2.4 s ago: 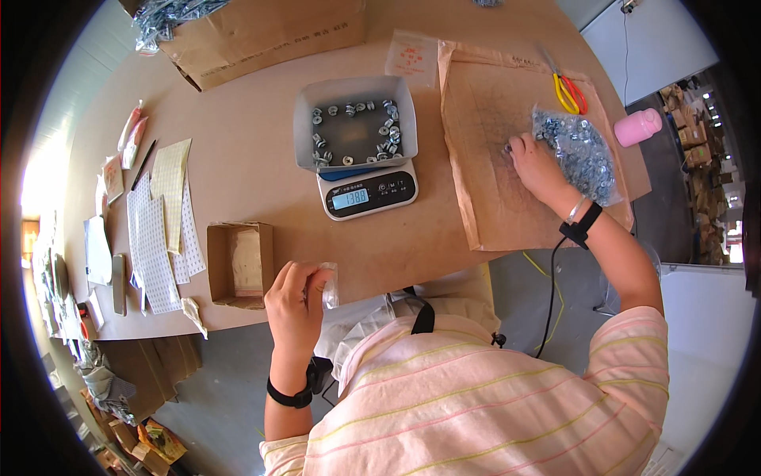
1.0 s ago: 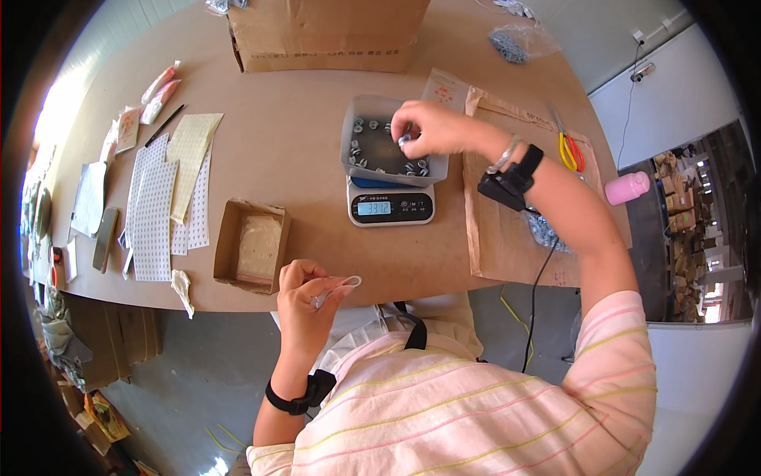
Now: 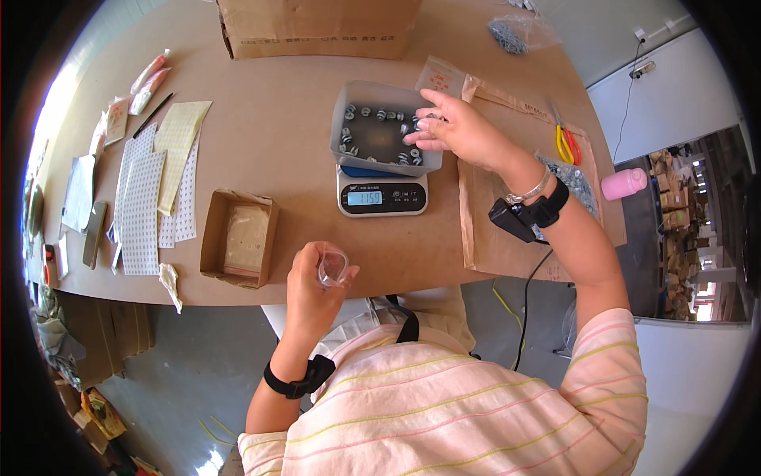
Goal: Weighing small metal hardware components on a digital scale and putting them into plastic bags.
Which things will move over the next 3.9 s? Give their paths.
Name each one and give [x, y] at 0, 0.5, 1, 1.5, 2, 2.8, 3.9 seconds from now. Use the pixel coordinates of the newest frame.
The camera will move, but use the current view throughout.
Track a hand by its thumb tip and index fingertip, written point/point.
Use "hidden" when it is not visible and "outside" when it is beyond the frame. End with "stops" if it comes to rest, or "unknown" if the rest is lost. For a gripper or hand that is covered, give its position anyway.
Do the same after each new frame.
translucent plastic tub: [383, 129] [383, 129] [383, 129] [383, 129] [379, 146] [344, 199] [391, 125]
small clear plastic bag: [333, 269] [331, 261] [327, 259] [327, 243] [332, 218] [349, 215] [368, 248]
left hand: [352, 272]/[336, 256] [358, 269]/[339, 255] [351, 264]/[333, 252] [349, 248]/[333, 239] [352, 224]/[331, 221] [368, 219]/[350, 206] [375, 251]/[353, 243]
right hand: [420, 114]/[417, 101] [469, 95]/[452, 120] [478, 129]/[475, 136] [465, 128]/[460, 139] [422, 117]/[430, 83] [368, 301]/[360, 186] [381, 258]/[383, 240]

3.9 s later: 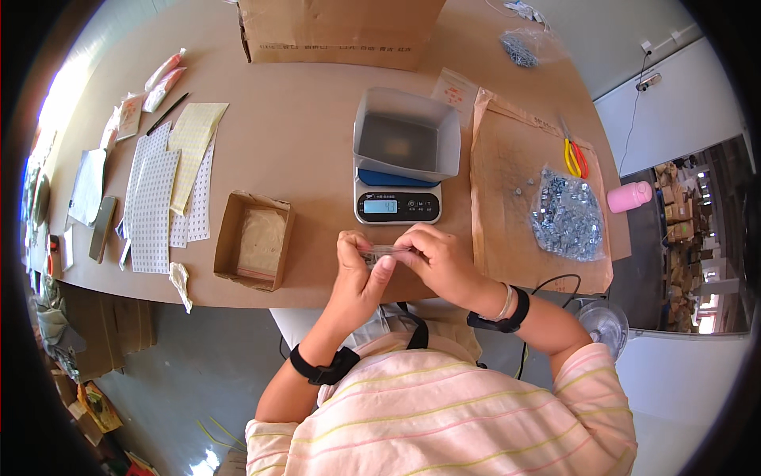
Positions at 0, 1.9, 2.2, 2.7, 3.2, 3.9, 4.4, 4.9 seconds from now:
small clear plastic bag: hidden hidden hidden hidden [247, 234] [251, 238] [263, 250] [323, 284]
left hand: [390, 258]/[368, 250] [253, 254]/[261, 241] [258, 240]/[261, 235] [246, 233]/[255, 222] [247, 221]/[231, 218] [233, 237]/[248, 215] [241, 261]/[264, 235] [322, 269]/[312, 273]
right hand: [395, 265]/[397, 248] [537, 82]/[535, 76] [529, 203]/[540, 198] [530, 188]/[543, 179] [531, 193]/[544, 187] [538, 157]/[540, 159] [389, 108]/[406, 115] [467, 87]/[437, 95]

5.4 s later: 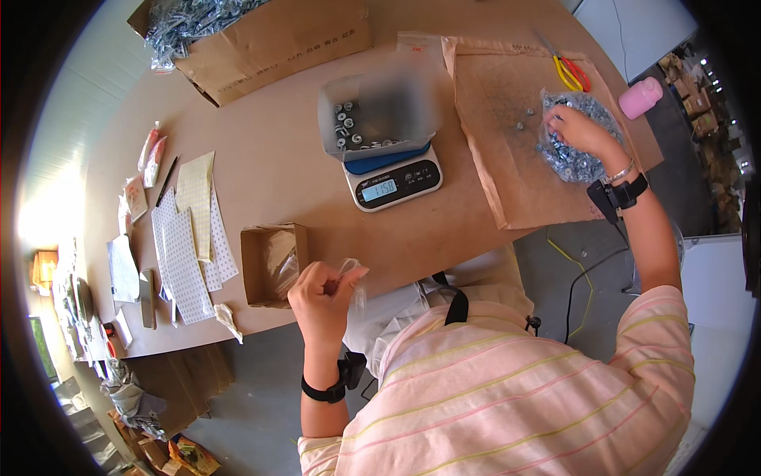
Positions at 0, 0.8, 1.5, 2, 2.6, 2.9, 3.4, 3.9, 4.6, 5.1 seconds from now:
small clear plastic bag: [354, 283] [351, 273] [358, 272] [368, 256] [347, 258] [349, 245] [350, 223] [354, 225] [350, 237] [343, 236]
left hand: [352, 273]/[343, 274] [364, 276]/[357, 257] [370, 275]/[362, 259] [378, 257]/[361, 248] [377, 254]/[353, 249] [378, 246]/[348, 237] [375, 224]/[353, 220] [378, 223]/[357, 224] [375, 232]/[354, 233] [374, 229]/[347, 223]
right hand: [549, 122]/[547, 123] [413, 93]/[391, 84] [403, 123]/[398, 116] [421, 109]/[417, 99] [457, 93]/[456, 85] [548, 128]/[550, 121] [411, 107]/[410, 113] [408, 88]/[414, 79] [379, 126]/[375, 118] [567, 123]/[570, 111]

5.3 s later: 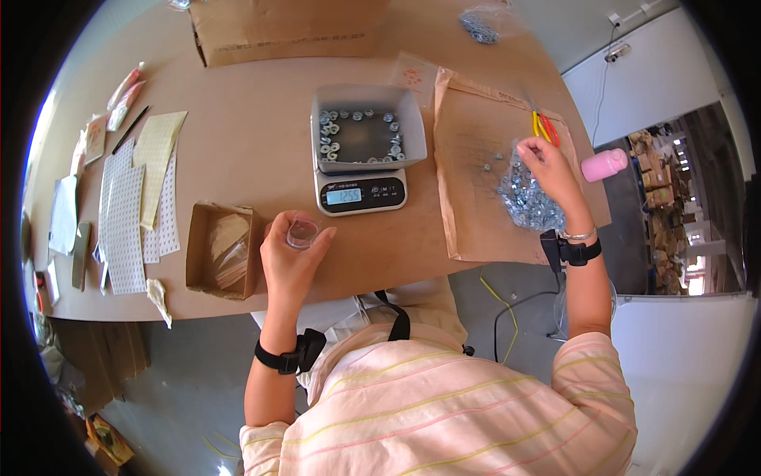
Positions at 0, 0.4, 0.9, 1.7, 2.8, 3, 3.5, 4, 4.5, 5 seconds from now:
translucent plastic tub: [367, 127] [366, 125] [346, 165] [312, 210] [367, 123] stops
small clear plastic bag: [301, 233] [303, 226] [311, 212] [314, 217] [336, 251] [336, 249] [338, 255] outside hidden hidden
left hand: [329, 233]/[310, 226] [326, 228]/[308, 225] [328, 217]/[306, 212] [339, 215]/[316, 205] [310, 257]/[312, 251] [316, 256]/[317, 249] [327, 261]/[327, 259] [239, 263]/[232, 232] [228, 257]/[235, 255] [231, 254]/[228, 254]
right hand: [517, 151]/[517, 150] [400, 115]/[393, 127] [383, 133]/[399, 77] [366, 288]/[377, 169] [357, 245]/[360, 239] [354, 244]/[358, 236] [347, 255]/[347, 250] outside [502, 39]/[496, 37] [495, 174]/[516, 164]

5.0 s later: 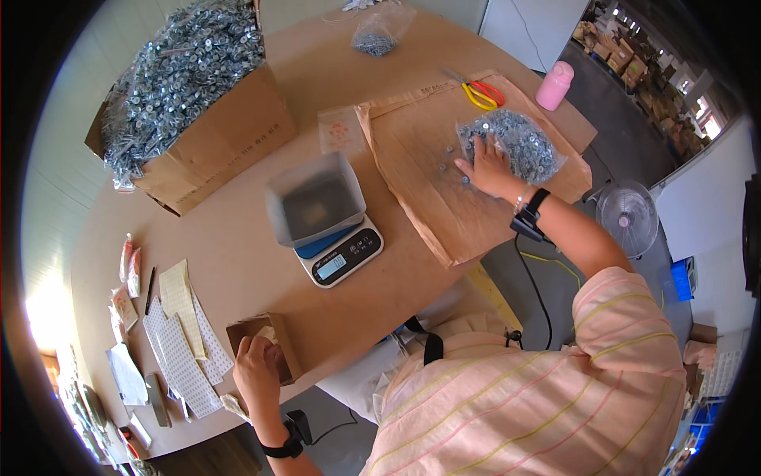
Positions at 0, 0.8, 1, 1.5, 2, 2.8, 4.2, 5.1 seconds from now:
small clear plastic bag: hidden [265, 340] [256, 342] [230, 349] [275, 357] [300, 352] [328, 333] [311, 309]
left hand: [272, 350]/[269, 350] [276, 337]/[251, 339] [272, 340]/[249, 339] [222, 360]/[220, 339] [276, 351]/[266, 364] [310, 346]/[300, 333] [346, 320]/[330, 322] [327, 302]/[310, 305]
right hand: [461, 162]/[476, 140] [462, 161]/[469, 150] [459, 157]/[465, 150] [325, 138]/[332, 149] [309, 177]/[313, 167] [450, 183]/[452, 170] [353, 156]/[348, 166] [351, 175]/[356, 184]

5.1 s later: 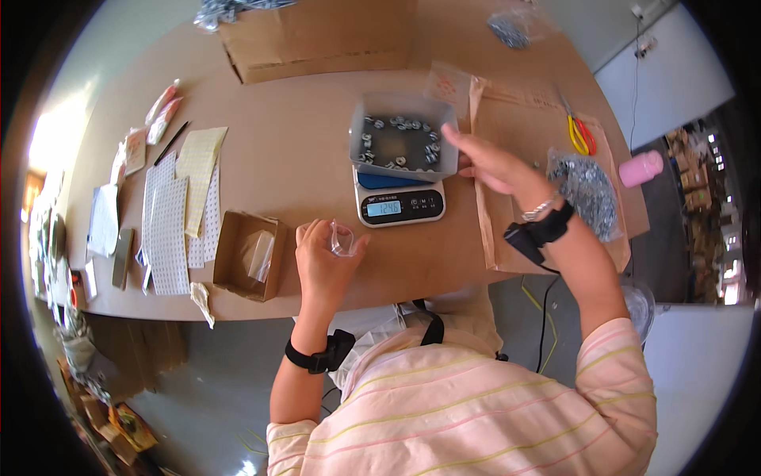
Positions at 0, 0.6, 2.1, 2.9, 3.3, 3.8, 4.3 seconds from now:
translucent plastic tub: [403, 137] [343, 196] [335, 237] [411, 131] stops
small clear plastic bag: [341, 239] [349, 221] [348, 233] [378, 254] [388, 258] [385, 250] [398, 196]
left hand: [361, 241]/[343, 236] [355, 226]/[340, 220] [369, 228]/[328, 201] [366, 259]/[357, 225] [359, 270]/[361, 265] [375, 262]/[374, 255] [309, 254]/[298, 234]
right hand: [448, 136]/[441, 146] [376, 193]/[400, 106] [393, 320]/[414, 214] [389, 271]/[390, 228] [410, 259]/[412, 254] [398, 259]/[403, 252] [400, 161]/[400, 168]

